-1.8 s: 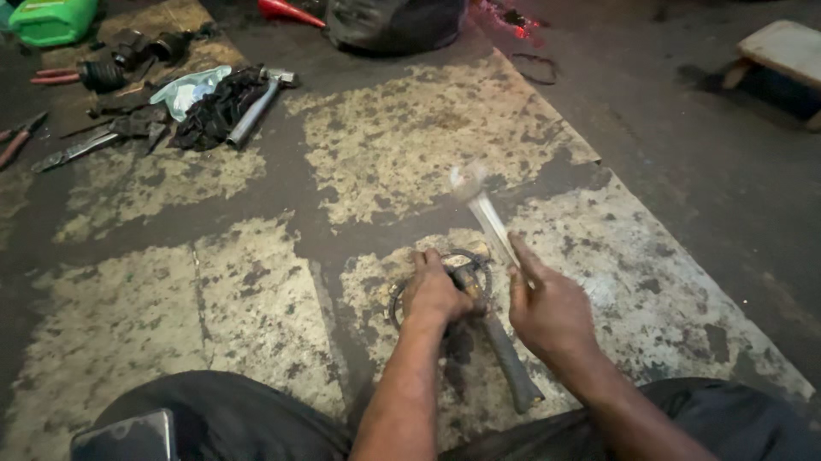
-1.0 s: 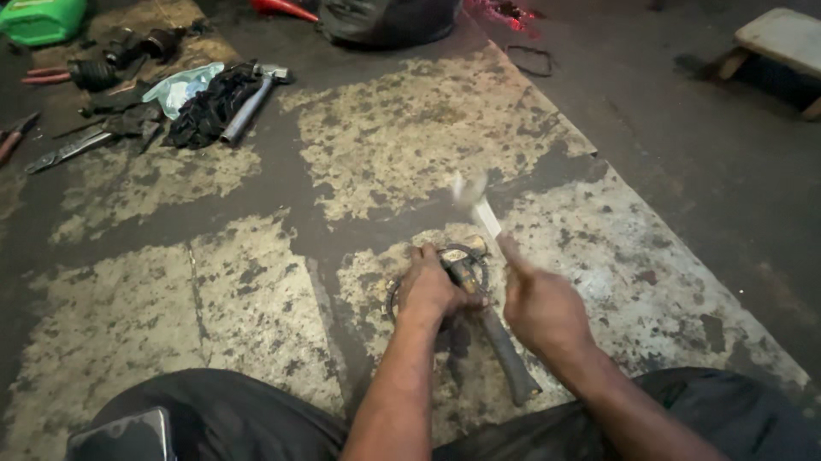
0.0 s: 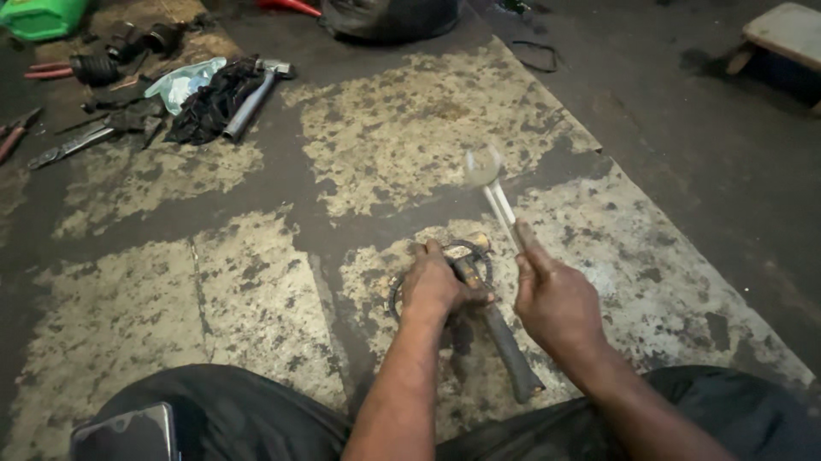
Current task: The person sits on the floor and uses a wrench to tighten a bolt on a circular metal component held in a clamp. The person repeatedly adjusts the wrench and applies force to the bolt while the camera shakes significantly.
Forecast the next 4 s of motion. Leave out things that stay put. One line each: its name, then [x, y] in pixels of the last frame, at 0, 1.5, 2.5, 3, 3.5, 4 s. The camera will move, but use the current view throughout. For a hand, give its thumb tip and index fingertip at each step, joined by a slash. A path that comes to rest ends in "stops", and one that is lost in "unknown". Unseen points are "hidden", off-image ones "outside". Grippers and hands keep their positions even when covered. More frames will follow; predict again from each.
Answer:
silver open-ended wrench: [508, 223] [488, 275] [494, 270] [493, 259] [489, 243] [490, 247]
right hand: [527, 271]/[524, 233] [498, 298]/[492, 262] [515, 295]/[506, 280] [513, 280]/[512, 248] [508, 276]/[501, 247] [512, 277]/[505, 250]

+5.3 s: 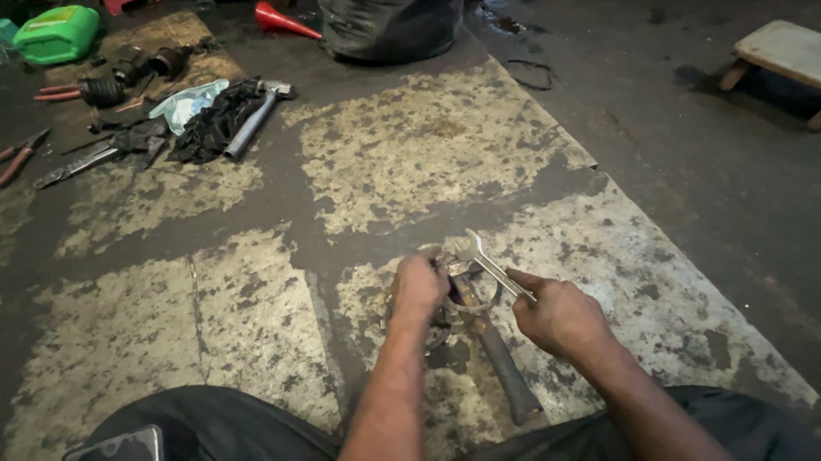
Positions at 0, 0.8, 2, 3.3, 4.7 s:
silver open-ended wrench: [505, 280] [499, 281] [499, 261] [493, 266] [498, 246]

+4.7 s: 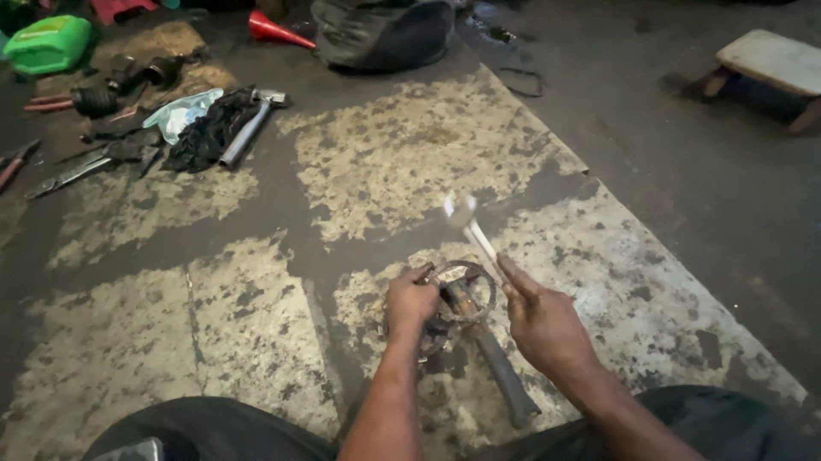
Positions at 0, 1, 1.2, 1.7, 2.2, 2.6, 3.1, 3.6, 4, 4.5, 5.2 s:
silver open-ended wrench: [490, 254] [509, 248] [492, 287] [506, 253] [491, 287] [492, 269] [499, 298] [548, 322] [548, 322] [538, 278] [494, 286]
right hand: [514, 297]/[508, 270] [525, 291]/[523, 257] [509, 306]/[507, 281] [520, 292]/[517, 254] [507, 305]/[499, 279] [514, 300]/[510, 262] [473, 340]/[469, 296] [487, 350]/[484, 317] [548, 322]/[563, 300] [525, 293]/[533, 280] [508, 304]/[502, 280]

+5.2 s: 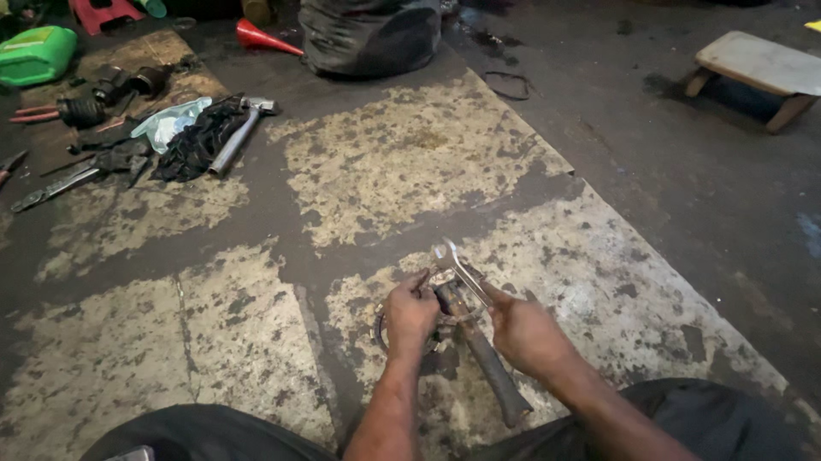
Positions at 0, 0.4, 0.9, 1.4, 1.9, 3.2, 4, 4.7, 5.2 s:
silver open-ended wrench: [482, 292] [476, 294] [481, 278] [491, 276] [627, 189] [566, 227] [500, 274] [482, 269] [506, 291]
metal band clamp ring: [454, 296] [452, 297] [453, 293] [455, 290] [455, 291] [454, 288] [455, 281] [449, 280] [443, 275]
right hand: [496, 310]/[490, 285] [491, 310]/[483, 280] [499, 315]/[493, 273] [508, 297]/[501, 267] [614, 208]/[626, 192] [565, 233]/[573, 219] [509, 287]/[507, 268] [492, 296]/[492, 271] [459, 307]/[462, 277]

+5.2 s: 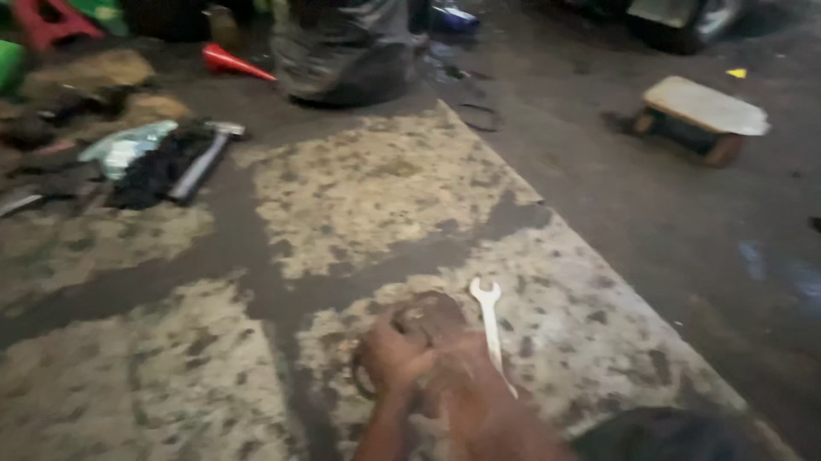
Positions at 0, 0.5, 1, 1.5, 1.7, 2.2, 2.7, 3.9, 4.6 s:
silver open-ended wrench: [494, 341] [494, 341] [503, 349] [520, 325] [492, 309] [468, 321] [464, 330] [477, 298] [475, 332]
metal band clamp ring: [430, 321] [431, 322] [434, 326] [439, 327] [436, 324] [439, 330] [440, 331] [443, 324] [447, 333]
right hand: [450, 361]/[452, 327] [424, 388]/[426, 353] [501, 353]/[516, 330] [512, 330]/[505, 330] [499, 343]/[491, 315] [486, 350]/[477, 317] [474, 347]/[469, 313] [490, 345]/[486, 304] [490, 357]/[476, 323]

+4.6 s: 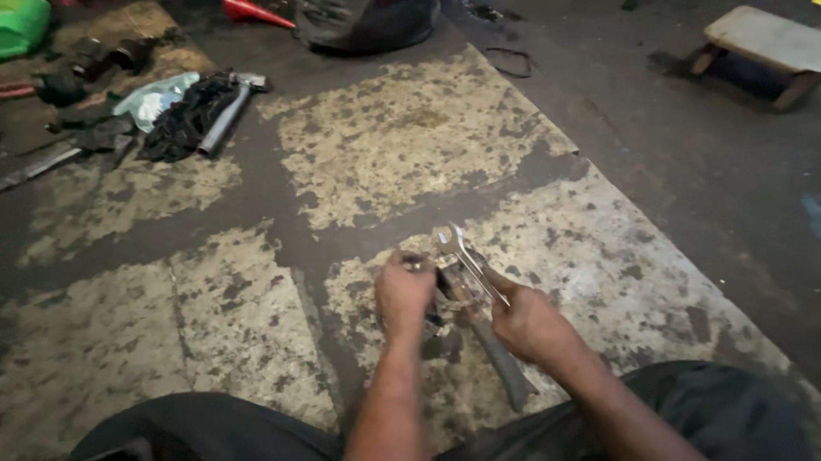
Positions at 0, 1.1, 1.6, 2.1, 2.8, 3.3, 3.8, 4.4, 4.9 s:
silver open-ended wrench: [484, 278] [485, 243] [470, 282] [485, 244] [499, 239] [475, 284] [479, 254] [479, 252] [463, 292]
right hand: [499, 303]/[485, 271] [486, 294]/[490, 255] [483, 300]/[477, 259] [494, 294]/[491, 255] [505, 287]/[499, 260] [470, 300]/[476, 258] [495, 293]/[488, 257] [492, 293]/[493, 245] [477, 311]/[472, 278]

